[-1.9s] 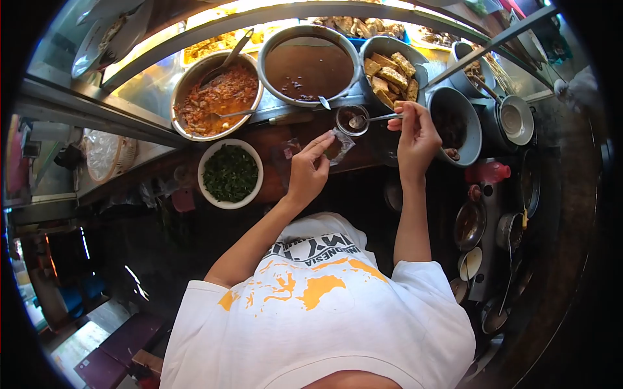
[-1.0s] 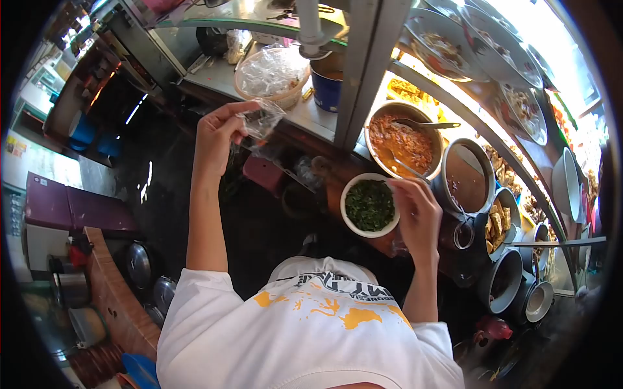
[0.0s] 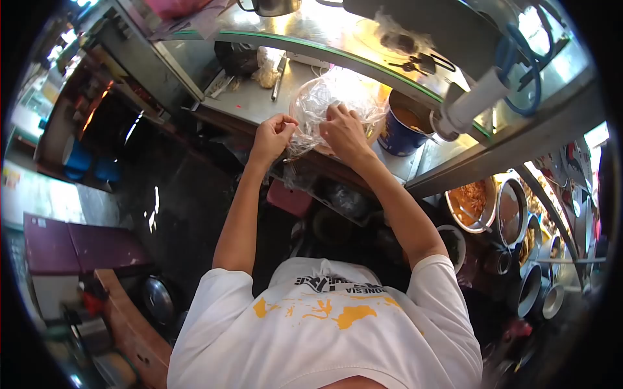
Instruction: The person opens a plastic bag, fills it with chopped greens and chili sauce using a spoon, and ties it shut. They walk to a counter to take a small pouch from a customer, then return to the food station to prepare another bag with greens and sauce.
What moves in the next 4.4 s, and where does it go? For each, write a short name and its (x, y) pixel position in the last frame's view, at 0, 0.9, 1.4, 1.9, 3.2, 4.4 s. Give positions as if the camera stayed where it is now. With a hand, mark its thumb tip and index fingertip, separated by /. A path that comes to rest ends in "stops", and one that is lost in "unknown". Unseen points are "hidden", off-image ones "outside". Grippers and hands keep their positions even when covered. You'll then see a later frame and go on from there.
clear plastic bag of greens and sauce: (298, 143) (260, 96) (265, 96) (270, 86) (286, 86) (294, 86)
left hand: (295, 125)/(298, 123) (255, 90)/(253, 99) (258, 94)/(256, 83) (268, 74)/(271, 76) (281, 87)/(288, 70) (296, 83)/(295, 75)
right hand: (328, 132)/(325, 131) (290, 100)/(290, 93) (317, 93)/(319, 90) (325, 85)/(329, 77) (310, 92)/(313, 85) (355, 98)/(358, 92)

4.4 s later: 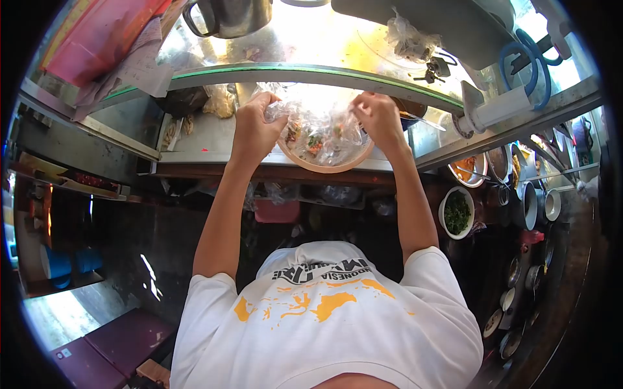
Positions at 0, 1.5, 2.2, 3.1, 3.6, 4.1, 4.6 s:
clear plastic bag of greens and sauce: (285, 117) (289, 120) (276, 118) (278, 120) (271, 119) (270, 120) (283, 117)
clear plastic bag of garnish: hidden hidden (338, 140) (342, 126) (357, 138) (346, 146) (344, 142)
left hand: (287, 112)/(280, 103) (297, 115)/(291, 98) (271, 102)/(262, 93) (275, 104)/(268, 98) (266, 104)/(258, 100) (266, 104)/(258, 97) (282, 98)/(277, 91)
right hand: (351, 108)/(351, 98) (304, 103)/(302, 95) (348, 140)/(349, 140) (344, 102)/(351, 100) (349, 118)/(358, 116) (328, 139)/(333, 133) (329, 130)/(331, 118)

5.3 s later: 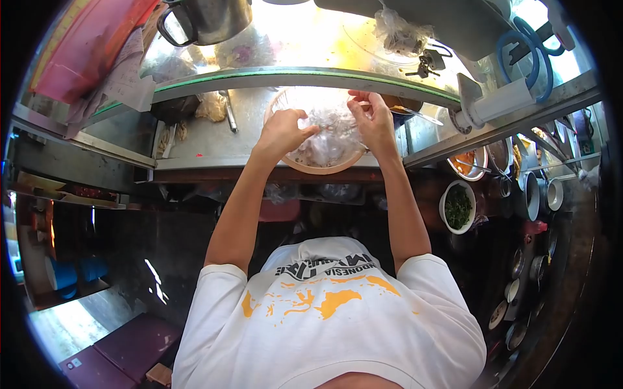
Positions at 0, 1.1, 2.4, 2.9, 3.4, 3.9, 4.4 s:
left hand: (316, 126)/(303, 115) (286, 185)/(290, 177) (278, 372)/(269, 365) (174, 367)/(173, 361) (185, 349)/(185, 348) (94, 311)/(94, 311) (79, 281)/(81, 280)
right hand: (351, 101)/(355, 96) (423, 224)/(419, 213) (268, 343)/(264, 340) (196, 294)/(197, 291) (96, 303)/(96, 302) (50, 258)/(50, 258) (25, 194)/(25, 194)

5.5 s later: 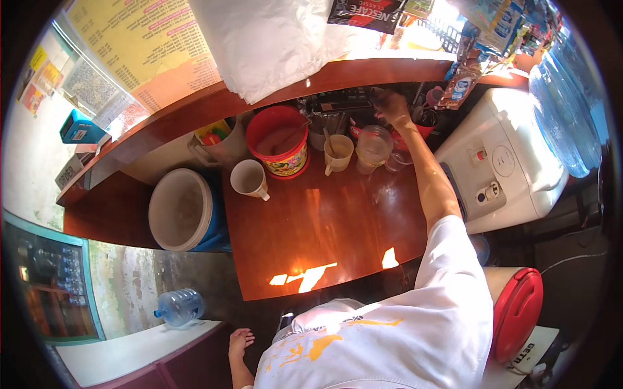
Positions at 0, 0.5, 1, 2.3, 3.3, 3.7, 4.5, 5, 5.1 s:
red and blue pack of plastic bags: hidden (403, 235) outside hidden hidden hidden hidden hidden hidden
left hand: (245, 330)/(249, 330) (271, 292)/(272, 282) outside unknown
right hand: (376, 103)/(376, 96) (428, 229)/(434, 222) outside unknown

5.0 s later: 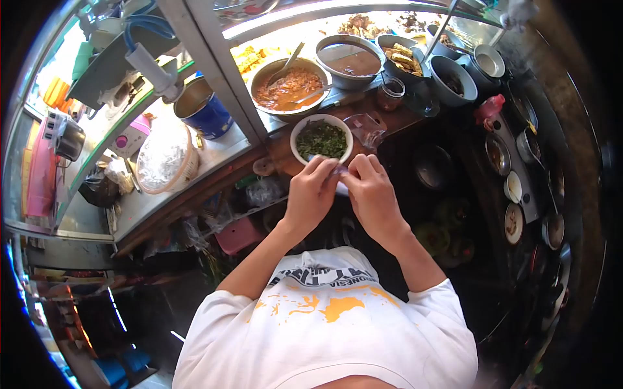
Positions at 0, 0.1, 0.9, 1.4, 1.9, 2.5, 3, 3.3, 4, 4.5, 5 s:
red and blue pack of plastic bags: (340, 179) (368, 151) (361, 116) stops
small clear plastic bag: hidden hidden hidden (384, 117) (415, 123) (392, 125) (400, 91) (405, 69) (418, 59) outside outside
left hand: (337, 173)/(340, 164) (366, 146)/(368, 137) (374, 123)/(372, 113) (368, 134)/(368, 119) (392, 87)/(393, 89) (380, 89)/(385, 108) (386, 54)/(393, 78) (382, 26)/(383, 55) (408, 39)/(405, 54) outside outside
right hand: (351, 185)/(347, 178) (377, 163)/(373, 154) (383, 120)/(382, 116) (408, 102)/(408, 99) (423, 93)/(419, 93) (377, 110)/(391, 121) (384, 76)/(395, 87) (402, 48)/(405, 49) (427, 35)/(421, 45) outside outside

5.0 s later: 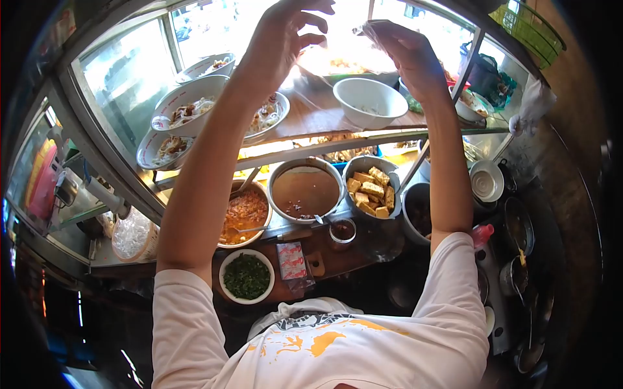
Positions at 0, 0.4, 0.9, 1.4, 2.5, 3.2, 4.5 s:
small clear plastic bag: (356, 39) (366, 15) (333, 28) (305, 41) (319, 48) hidden (212, 293)
metal serving spoon: hidden hidden hidden (339, 60) (343, 33) hidden hidden
left hand: (313, 8)/(329, 10) (319, 2)/(324, 8) (308, 18)/(314, 23) (303, 30)/(306, 35) (320, 40)/(323, 42) (344, 40)/(349, 33) (210, 300)/(211, 282)
right hand: (370, 36)/(356, 32) (373, 8)/(356, 5) (350, 72)/(349, 69) (347, 58)/(340, 58) (357, 24)/(351, 25) (356, 36)/(353, 35) (220, 284)/(217, 280)

